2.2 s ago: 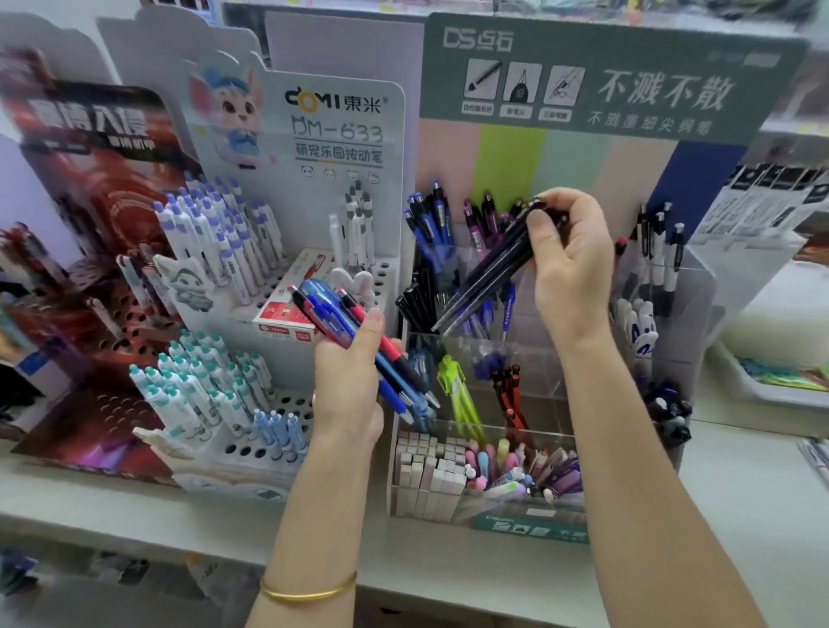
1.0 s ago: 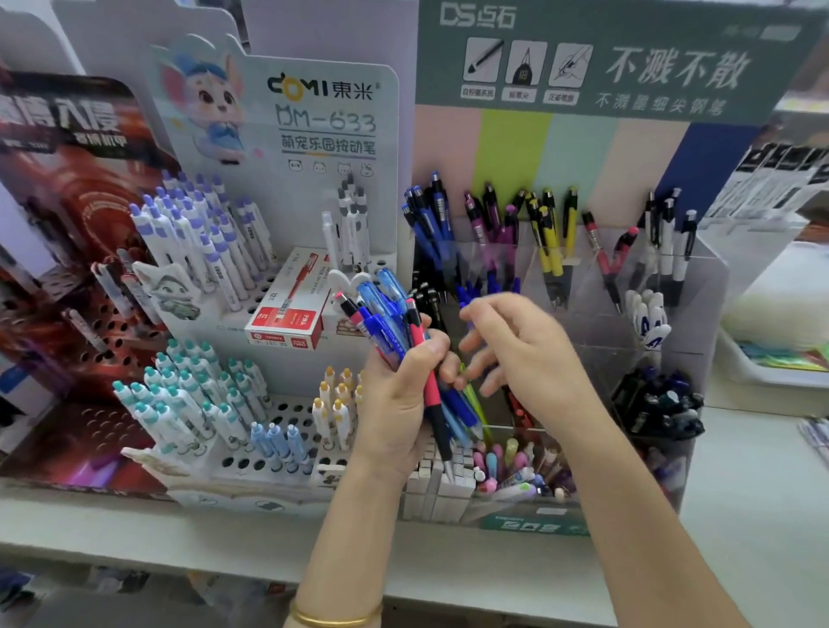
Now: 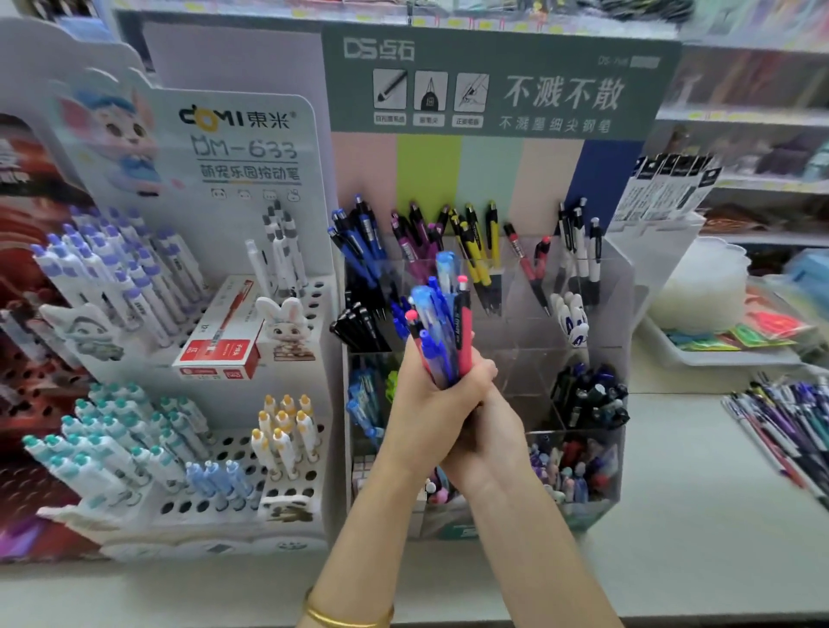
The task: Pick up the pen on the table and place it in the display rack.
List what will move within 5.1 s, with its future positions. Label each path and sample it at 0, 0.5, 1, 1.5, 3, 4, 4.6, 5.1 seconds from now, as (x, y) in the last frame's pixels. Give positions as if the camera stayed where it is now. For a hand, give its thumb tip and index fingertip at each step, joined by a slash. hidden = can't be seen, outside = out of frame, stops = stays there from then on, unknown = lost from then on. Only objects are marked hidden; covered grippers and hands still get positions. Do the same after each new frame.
bunch of pink and assorted pens: (443, 339) (423, 357) (442, 384) (416, 408) (292, 431) (297, 415) (300, 411) (320, 411)
light blue pens: (437, 298) (451, 325) (506, 360) (460, 383) (376, 409) (363, 417) (345, 409) (358, 398)
royal blue pens: (437, 347) (407, 353) (447, 381) (408, 402) (276, 415) (279, 400) (280, 396) (346, 383)
left hand: (489, 364)/(475, 344) (474, 395)/(475, 376) (464, 425)/(461, 391) (427, 453)/(421, 423) (326, 443)/(311, 437) (330, 421)/(318, 420) (332, 417)/(322, 414) (346, 429)/(358, 411)
right hand: (454, 351)/(432, 340) (450, 288)/(438, 278) (481, 309)/(468, 323) (443, 331)/(445, 353) (374, 344)/(388, 360) (375, 408)/(389, 386) (346, 422)/(368, 373) (361, 416)/(373, 375)

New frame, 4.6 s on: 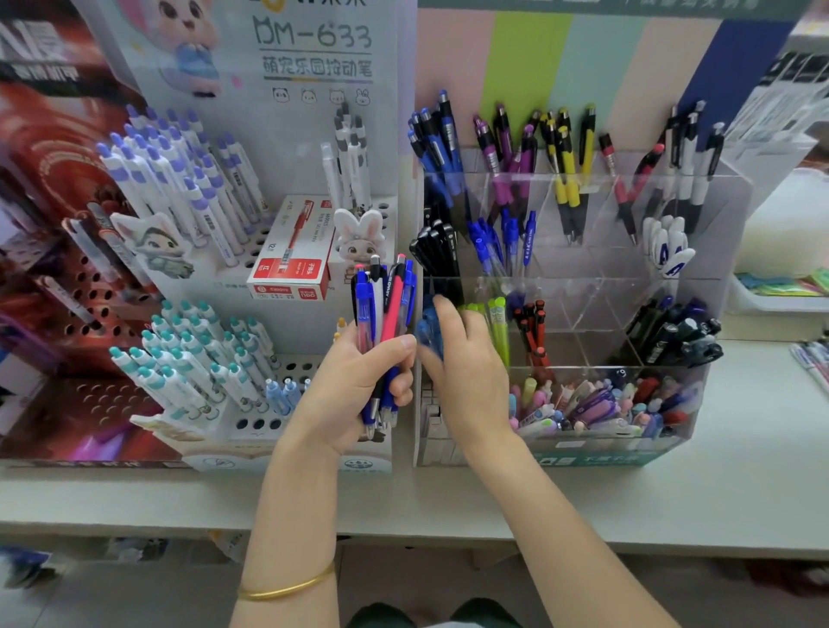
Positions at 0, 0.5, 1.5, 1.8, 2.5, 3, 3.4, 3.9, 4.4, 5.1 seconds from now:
bunch of pink and assorted pens: (383, 330) (411, 328) (499, 307) (491, 284) (508, 279) (459, 268) (483, 280) (496, 284) (524, 279) (592, 244)
royal blue pens: (365, 313) (442, 299) (543, 320) (600, 284) (562, 318) (647, 206) (589, 210) (540, 242) (532, 231) (532, 231)
white and black pens: hidden (420, 305) (525, 284) (519, 276) (505, 259) (504, 257) (503, 256) (522, 263) (566, 264) (719, 207)
left hand: (417, 338)/(408, 334) (444, 347)/(449, 331) (548, 314)/(556, 329) (521, 300)/(514, 299) (532, 315)/(522, 291) (495, 275)/(490, 281) (522, 289)/(529, 275) (535, 312)/(555, 277) (591, 315)/(593, 300) (638, 240)/(651, 235)
right hand: (418, 348)/(440, 299) (438, 341)/(451, 300) (532, 280)/(530, 286) (603, 218)/(611, 232) (529, 260)/(541, 264) (654, 138)/(673, 159) (565, 179)/(590, 184) (548, 236)/(566, 228) (551, 237)/(542, 251) (759, 162)/(767, 163)

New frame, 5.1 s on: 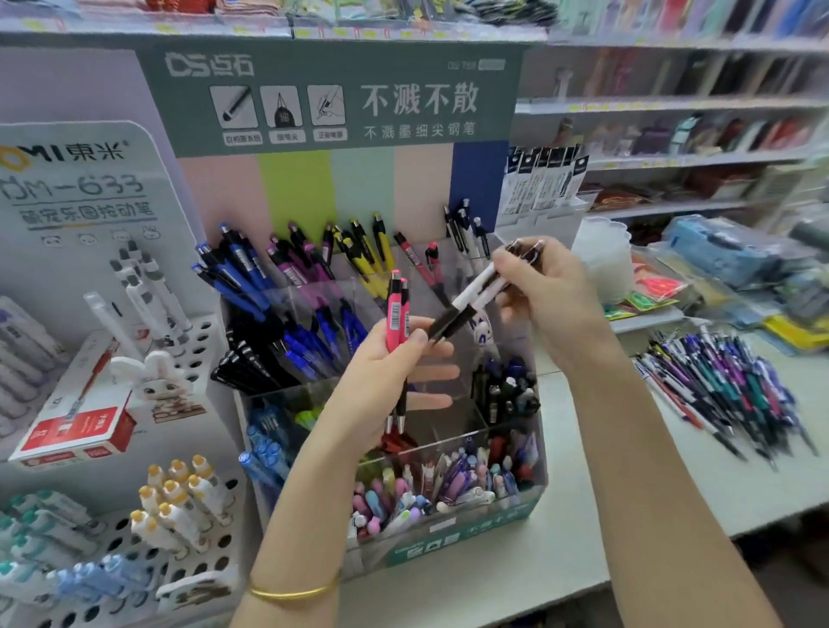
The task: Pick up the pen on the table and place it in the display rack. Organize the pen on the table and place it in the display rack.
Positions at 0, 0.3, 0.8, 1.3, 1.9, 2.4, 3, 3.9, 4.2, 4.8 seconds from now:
bunch of pink and assorted pens: (396, 337) (428, 296) (423, 289) (443, 297) (447, 190) (412, 244) (406, 232) (455, 258) hidden hidden
white and black pens: (479, 293) (527, 202) (485, 234) (483, 243) (483, 243) (483, 243) (483, 243) (483, 243) hidden hidden
left hand: (424, 331)/(437, 323) (462, 296)/(466, 290) (440, 295)/(452, 285) (462, 304)/(474, 300) (431, 294)/(426, 274) (424, 291)/(419, 270) (427, 294)/(423, 276) (616, 343)/(624, 327) (678, 394)/(669, 386) (704, 422)/(657, 386)
right hand: (495, 255)/(499, 256) (535, 164)/(539, 163) (471, 240)/(490, 210) (440, 264)/(441, 274) (444, 151)/(447, 164) (421, 240)/(421, 235) (396, 240)/(427, 245) (627, 334)/(627, 328) (747, 365)/(743, 360) (742, 358)/(736, 353)

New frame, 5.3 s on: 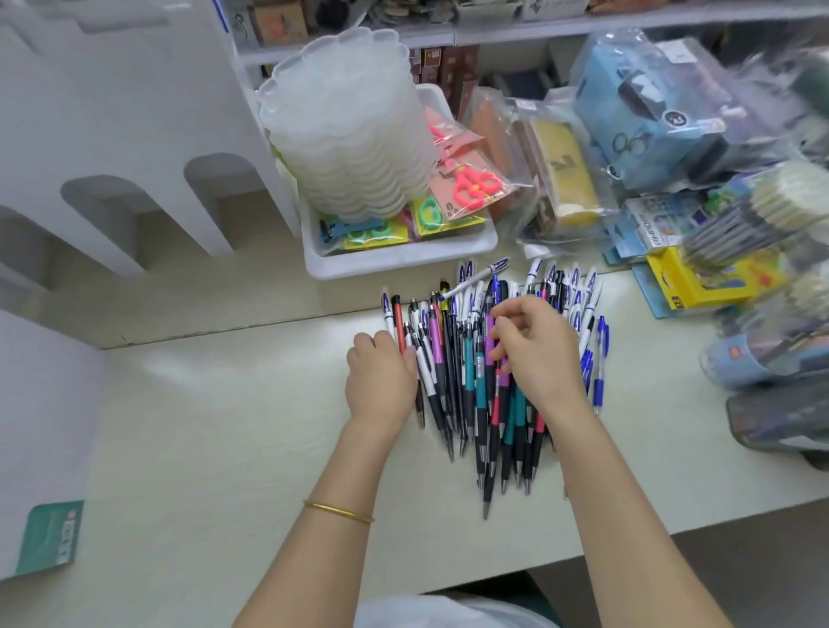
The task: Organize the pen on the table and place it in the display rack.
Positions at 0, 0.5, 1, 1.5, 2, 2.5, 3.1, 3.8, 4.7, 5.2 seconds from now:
bunch of multicolored pens: (422, 356) (422, 350) (420, 358) (426, 352) (430, 340) (431, 331) (434, 331) (429, 340) (352, 260) (374, 267)
pair of white pens with blue clips: hidden hidden hidden hidden hidden hidden hidden (415, 297) (280, 206) (304, 243)
left hand: (410, 342)/(385, 341) (441, 351)/(383, 316) (395, 333)/(381, 324) (450, 347)/(384, 318) (441, 334)/(386, 314) (443, 335)/(396, 318) (442, 345)/(401, 325) (436, 351)/(407, 341) (390, 263)/(348, 237) (421, 302)/(378, 248)
right hand: (505, 319)/(491, 311) (471, 294)/(450, 290) (443, 351)/(440, 352) (506, 331)/(481, 328) (500, 343)/(475, 334) (505, 333)/(484, 320) (506, 329)/(484, 315) (503, 325)/(481, 314) (419, 327)/(377, 343) (433, 281)/(388, 295)

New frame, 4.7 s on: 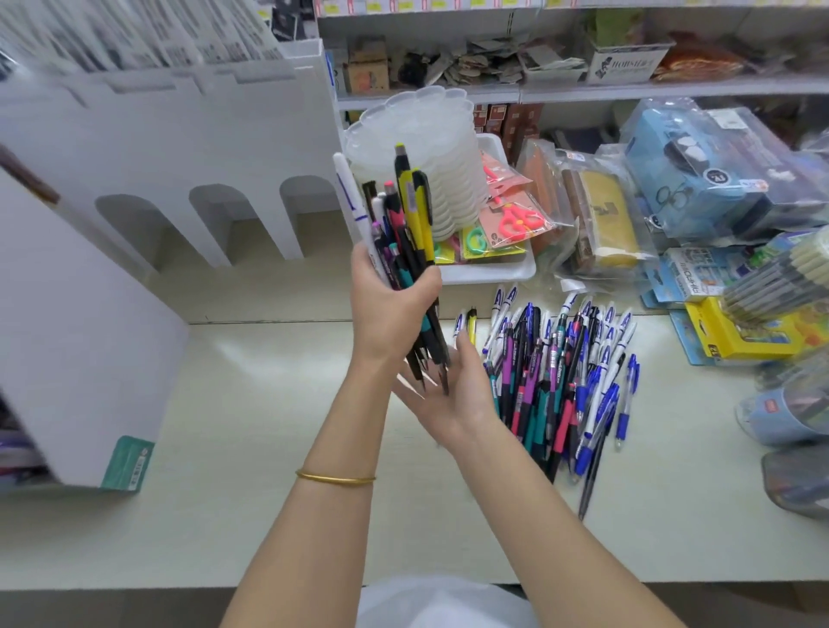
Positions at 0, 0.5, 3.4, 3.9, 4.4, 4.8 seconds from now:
bunch of multicolored pens: (404, 265) (421, 275) (408, 269) (376, 275) (368, 350) (303, 411)
pair of white pens with blue clips: (356, 214) (370, 243) (365, 238) (349, 248) (363, 299) (279, 355)
left hand: (435, 270)/(404, 243) (458, 303)/(428, 252) (439, 311)/(431, 280) (409, 309)/(389, 271) (395, 385)/(380, 351) (346, 431)/(332, 404)
right hand: (454, 333)/(415, 341) (471, 293)/(430, 302) unknown

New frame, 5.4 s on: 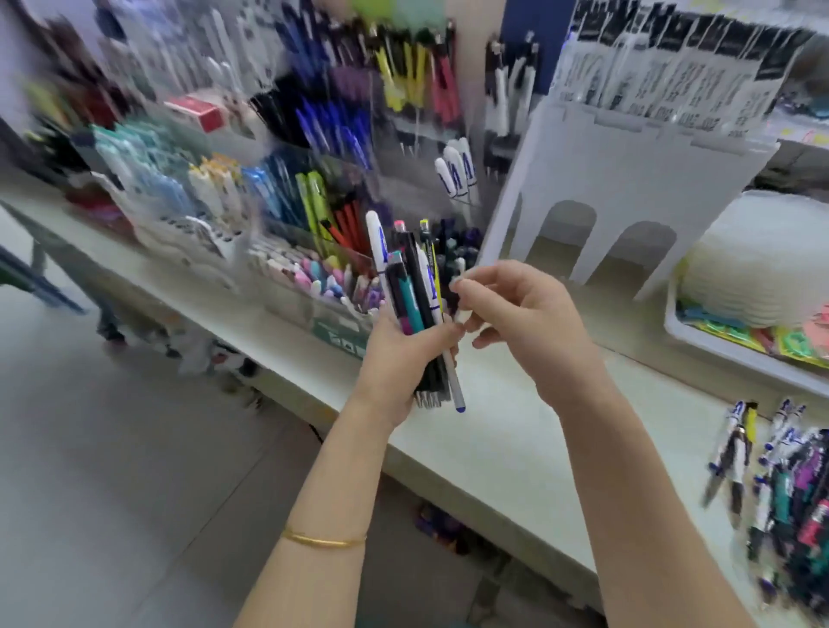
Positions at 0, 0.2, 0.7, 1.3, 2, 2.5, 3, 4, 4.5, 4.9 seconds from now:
bunch of multicolored pens: (414, 311) (321, 271) (315, 220) (358, 179) (378, 181) (375, 184) (380, 178) (356, 164) (359, 153) (369, 176)
pair of white pens with blue clips: (380, 259) (296, 219) (309, 178) (350, 135) (383, 111) (500, 130) (472, 147) hidden hidden (433, 140)
white pen with blue clip: hidden hidden hidden hidden hidden hidden (397, 139) (405, 136) (409, 134) (481, 105)
left hand: (462, 326)/(453, 294) (363, 285)/(358, 248) (346, 236)/(359, 209) (369, 209)/(354, 171) (371, 215)/(368, 178) (385, 219)/(378, 192) (393, 208)/(385, 175) (369, 197)/(392, 184) (365, 177)/(408, 167) (371, 208)/(406, 193)
right hand: (460, 288)/(452, 286) (330, 252)/(330, 233) (316, 216)/(326, 170) (326, 89)/(343, 97) (400, 57)/(390, 70) (541, 66)/(525, 80) (459, 127)/(471, 137) (397, 122)/(379, 134) (438, 98)/(431, 111) (547, 41)/(532, 53)

